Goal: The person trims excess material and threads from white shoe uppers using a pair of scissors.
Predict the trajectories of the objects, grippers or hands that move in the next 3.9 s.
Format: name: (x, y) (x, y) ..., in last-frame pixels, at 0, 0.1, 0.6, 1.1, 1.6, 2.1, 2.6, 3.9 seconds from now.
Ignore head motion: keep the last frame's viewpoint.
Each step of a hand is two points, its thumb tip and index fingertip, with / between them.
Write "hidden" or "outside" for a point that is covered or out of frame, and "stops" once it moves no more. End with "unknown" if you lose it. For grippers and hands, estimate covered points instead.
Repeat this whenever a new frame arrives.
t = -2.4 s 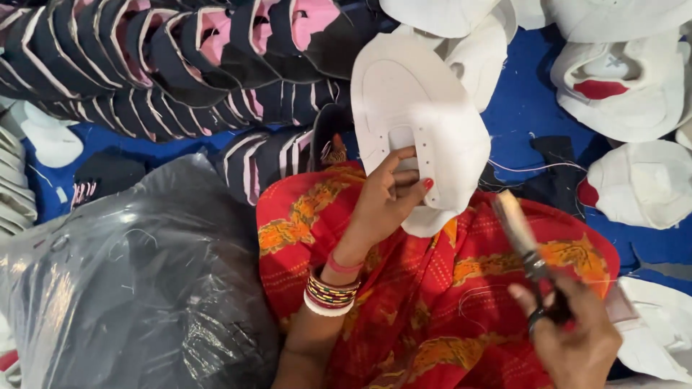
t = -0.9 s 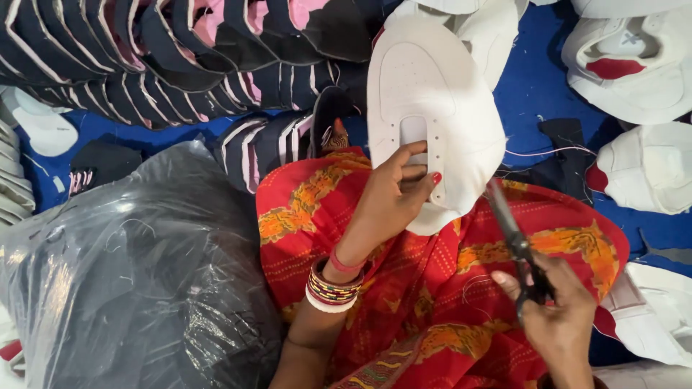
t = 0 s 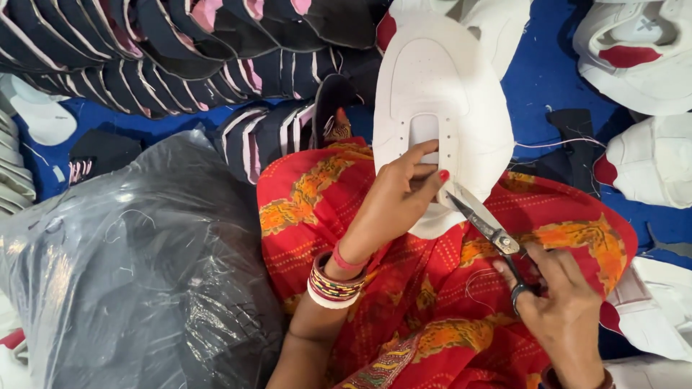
black-handled scissors: (502, 240) (505, 242) (529, 240) (510, 231) (517, 229) (564, 130) (622, 117) (496, 182)
white shoe upper with red heel: (441, 123) (442, 124) (450, 125) (454, 128) (453, 129) (475, 183) (471, 137) (483, 129)
left hand: (444, 177)/(443, 142) (442, 178)/(442, 143) (442, 178)/(443, 145) (446, 185)/(450, 150) (442, 184)/(450, 149) (441, 166)/(456, 145) (421, 172)/(450, 127) (442, 191)/(446, 119)
right hand: (512, 271)/(532, 245) (515, 273)/(530, 243) (514, 277)/(531, 251) (511, 263)/(533, 237) (520, 256)/(534, 238) (509, 167)/(521, 142) (546, 144)/(594, 133) (495, 228)/(510, 197)

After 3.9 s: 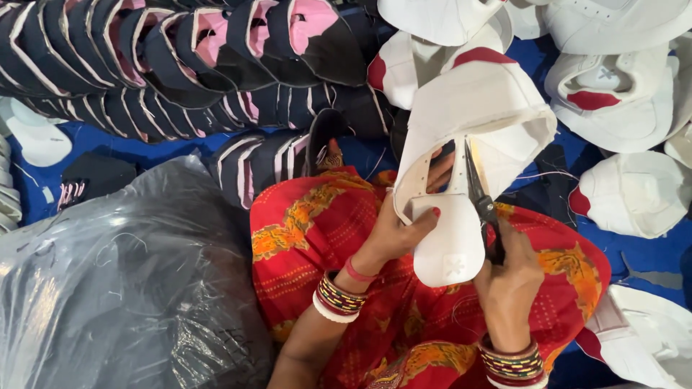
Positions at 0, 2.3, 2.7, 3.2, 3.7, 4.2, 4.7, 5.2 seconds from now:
black-handled scissors: (483, 205) hidden (588, 194) (521, 225) (518, 267) (508, 274) (506, 256) (518, 264)
white shoe upper with red heel: (476, 38) (468, 72) (461, 166) (446, 231) (449, 238) (455, 242) (459, 240) (452, 239)
left hand: (434, 213)/(437, 147) (474, 118)/(453, 73) (482, 235)/(479, 216) (440, 198)/(452, 187) (460, 205)/(464, 203) (477, 205)/(482, 204) (488, 190)/(489, 190) (458, 204)/(460, 207)

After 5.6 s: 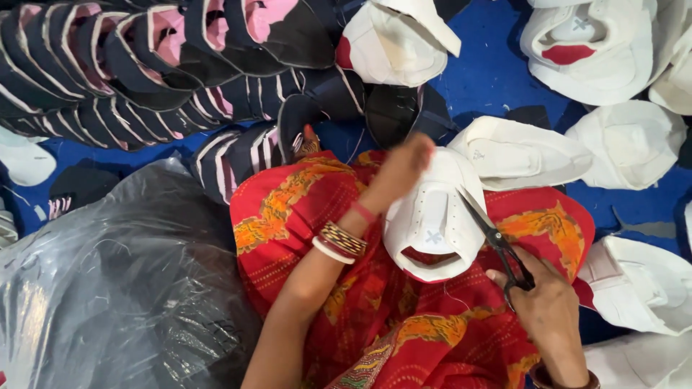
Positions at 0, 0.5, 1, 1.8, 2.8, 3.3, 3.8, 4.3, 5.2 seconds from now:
black-handled scissors: (495, 238) (505, 257) (495, 261) (506, 235) (479, 236) (480, 238) (480, 240) (474, 240) (502, 155)
white shoe upper with red heel: (435, 216) (430, 219) (439, 229) (434, 220) (415, 203) (414, 204) (410, 211) (412, 217) (422, 172)
left hand: (416, 157)/(423, 153) (461, 211)/(456, 206) (467, 194)/(459, 194) (423, 169)/(421, 153) (421, 214)/(418, 170) (433, 223)/(421, 178) (431, 229)/(418, 193) (430, 236)/(429, 209) (451, 173)/(455, 152)
right hand: (493, 275)/(517, 251) (505, 294)/(532, 272) (498, 297)/(519, 274) (496, 275)/(510, 257) (481, 269)/(499, 247) (491, 268)/(500, 244) (502, 274)/(501, 244) (507, 277)/(493, 238) (490, 190)/(513, 176)

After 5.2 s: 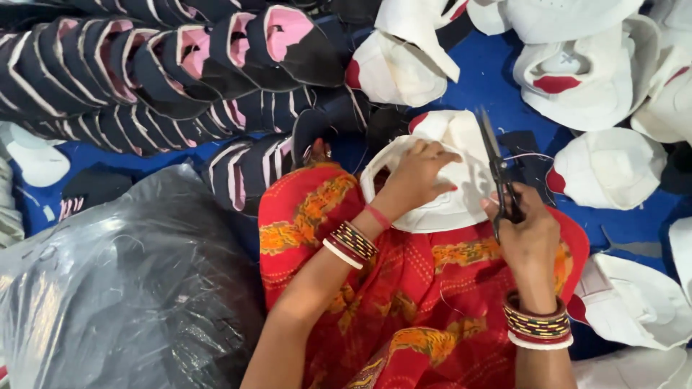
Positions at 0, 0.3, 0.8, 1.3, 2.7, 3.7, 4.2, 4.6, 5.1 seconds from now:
black-handled scissors: (498, 171) (510, 185) (458, 178) (459, 181) (515, 129) (525, 190) (491, 162) (472, 146) (498, 97)
white shoe upper with red heel: (424, 186) (422, 179) (409, 171) (412, 171) (425, 116) (442, 181) hidden hidden hidden
white shoe upper with red heel: (454, 128) (454, 128) (454, 128) (454, 128) (454, 128) (454, 128) (454, 128) (428, 141) (414, 149)
left hand: (450, 187)/(454, 168) (435, 165)/(443, 162) (410, 144)/(411, 138) (410, 144)/(411, 138) (321, 117)/(330, 113) (351, 117)/(359, 113) (363, 129)/(372, 117) (401, 161)/(394, 141) (381, 142)/(386, 112)
right hand: (488, 202)/(508, 190) (511, 219)/(535, 199) (468, 207)/(482, 183) (466, 210)/(469, 211) (478, 158)/(486, 135) (495, 215)/(504, 199) unknown

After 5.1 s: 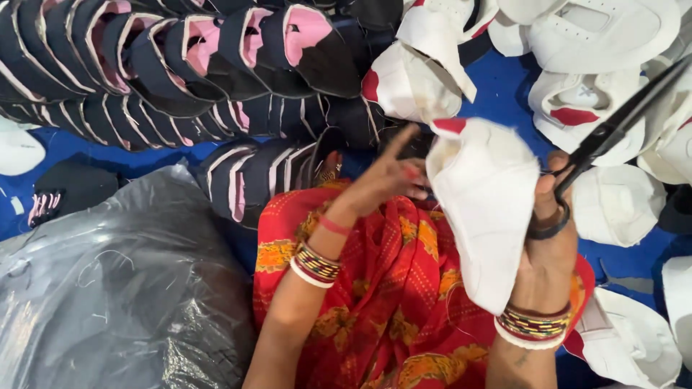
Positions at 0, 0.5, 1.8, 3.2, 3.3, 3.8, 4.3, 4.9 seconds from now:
black-handled scissors: (584, 155) (562, 146) (466, 216) (542, 190) (568, 196) (618, 173) (445, 152) (586, 186)
white shoe upper with red heel: (483, 205) (464, 215) (358, 179) (374, 132) (390, 117) (446, 165) (382, 230) hidden
left hand: (415, 170)/(416, 131) (435, 194)/(450, 172) (406, 156)/(417, 131) (364, 142)/(389, 126) (358, 149)/(394, 126) (358, 163)/(418, 180) (387, 163)/(430, 185) (404, 223)/(447, 148)
right hand: (546, 180)/(551, 168) (502, 172)/(526, 168) (480, 243)/(484, 220) (478, 174)/(509, 176) (492, 167)/(522, 178) (546, 170)/(593, 162) (453, 177)/(461, 154) (521, 187)/(565, 183)

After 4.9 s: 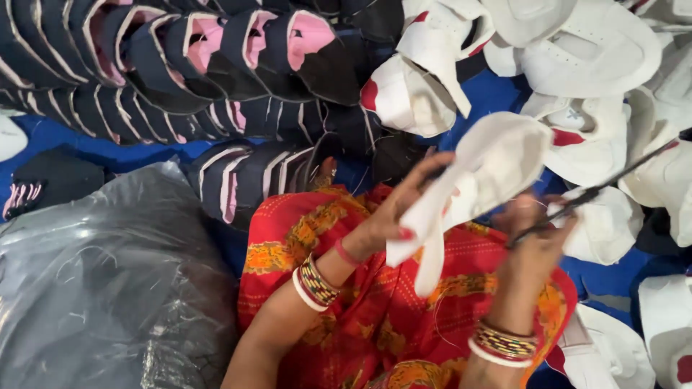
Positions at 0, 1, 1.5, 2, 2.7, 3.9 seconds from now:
black-handled scissors: (584, 197) (384, 221) (398, 195) (402, 194) (400, 198) (514, 202)
white shoe upper with red heel: (470, 189) (426, 131) (437, 135) (441, 138) (438, 138) (436, 153)
left hand: (409, 229)/(451, 155) (354, 164)/(404, 167) (369, 179)/(411, 175) (371, 179)/(414, 182) (370, 174)/(412, 179) (365, 179)/(380, 154)
right hand: (521, 196)/(563, 194) (371, 254)/(386, 236) (389, 240)/(404, 213) (393, 235)/(404, 212) (392, 237)/(407, 214) (457, 222)/(483, 213)

